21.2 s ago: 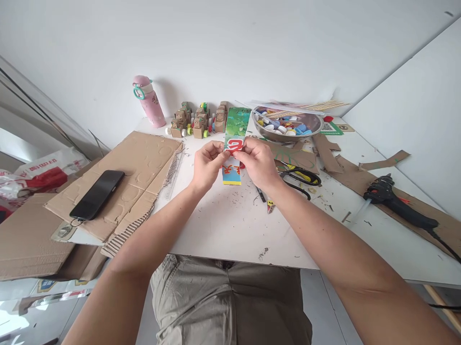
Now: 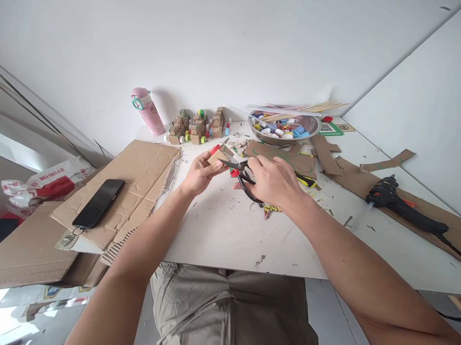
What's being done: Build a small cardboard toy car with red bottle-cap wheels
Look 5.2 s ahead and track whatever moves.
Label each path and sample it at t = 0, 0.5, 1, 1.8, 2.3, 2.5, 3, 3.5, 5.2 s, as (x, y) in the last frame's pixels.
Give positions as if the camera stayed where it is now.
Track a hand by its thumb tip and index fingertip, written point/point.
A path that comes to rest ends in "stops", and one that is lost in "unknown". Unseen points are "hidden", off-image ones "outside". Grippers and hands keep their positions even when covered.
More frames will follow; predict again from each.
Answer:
toy car chassis with red bottle-cap wheels: (225, 162) (223, 162) (224, 163) (227, 168) (216, 164) (219, 169) (222, 172) (227, 177) (222, 178)
cardboard strip with colorful printed side: (221, 157) (219, 158) (221, 160) (222, 162) (218, 159) (219, 165) (222, 168) (227, 172) (209, 155)
black scissors: (241, 169) (241, 169) (241, 170) (276, 161) (290, 165) (289, 167) (292, 174) stops
black hot glue gun: (394, 199) (394, 199) (394, 199) (394, 199) (394, 199) (394, 199) (394, 199) (394, 199) (430, 160)
small green cardboard offcut: (236, 172) (236, 172) (236, 172) (236, 172) (236, 172) (236, 172) (250, 160) hidden (252, 161)
left hand: (224, 162)/(223, 151) (224, 162)/(223, 151) (226, 164)/(225, 153) (220, 168)/(225, 158) (220, 163)/(223, 153) (221, 175)/(221, 158) (222, 178)/(224, 165) (226, 184)/(227, 166) (205, 145)/(206, 157)
right hand: (228, 176)/(244, 171) (226, 176)/(244, 173) (226, 174)/(242, 173) (255, 160)/(272, 171) (276, 171)/(285, 169) (271, 165)/(273, 165) (250, 173)/(241, 166) (240, 178)/(232, 169) (385, 160)/(412, 183)

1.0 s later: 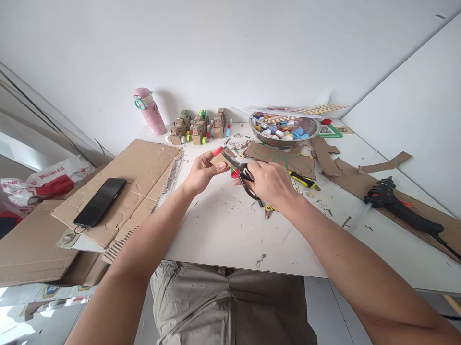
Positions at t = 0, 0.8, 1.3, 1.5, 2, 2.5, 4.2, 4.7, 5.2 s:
toy car chassis with red bottle-cap wheels: (226, 163) (229, 168) (218, 163) (220, 169) (223, 172) (227, 177) (224, 178) stops
cardboard strip with colorful printed side: (223, 160) (224, 162) (219, 159) (220, 165) (223, 168) (228, 172) (210, 155) stops
black scissors: (242, 170) (276, 162) (290, 166) (289, 167) (292, 174) stops
black hot glue gun: (391, 200) (391, 200) (391, 200) (391, 200) (391, 200) (391, 200) (425, 162) (263, 166) (254, 166)
small green cardboard offcut: (237, 171) (237, 171) (237, 171) (237, 171) (250, 160) hidden (252, 161) hidden hidden
left hand: (227, 163)/(226, 153) (222, 167)/(227, 158) (221, 163)/(224, 153) (223, 175)/(222, 158) (222, 178)/(225, 165) (227, 184)/(228, 166) (206, 145)/(207, 157) stops
right hand: (227, 174)/(243, 173) (256, 160)/(272, 171) (276, 172)/(284, 170) (272, 165)/(273, 166) (250, 173)/(241, 166) (241, 178)/(233, 169) (382, 161)/(408, 183) (240, 157)/(256, 177) (229, 162)/(241, 173)

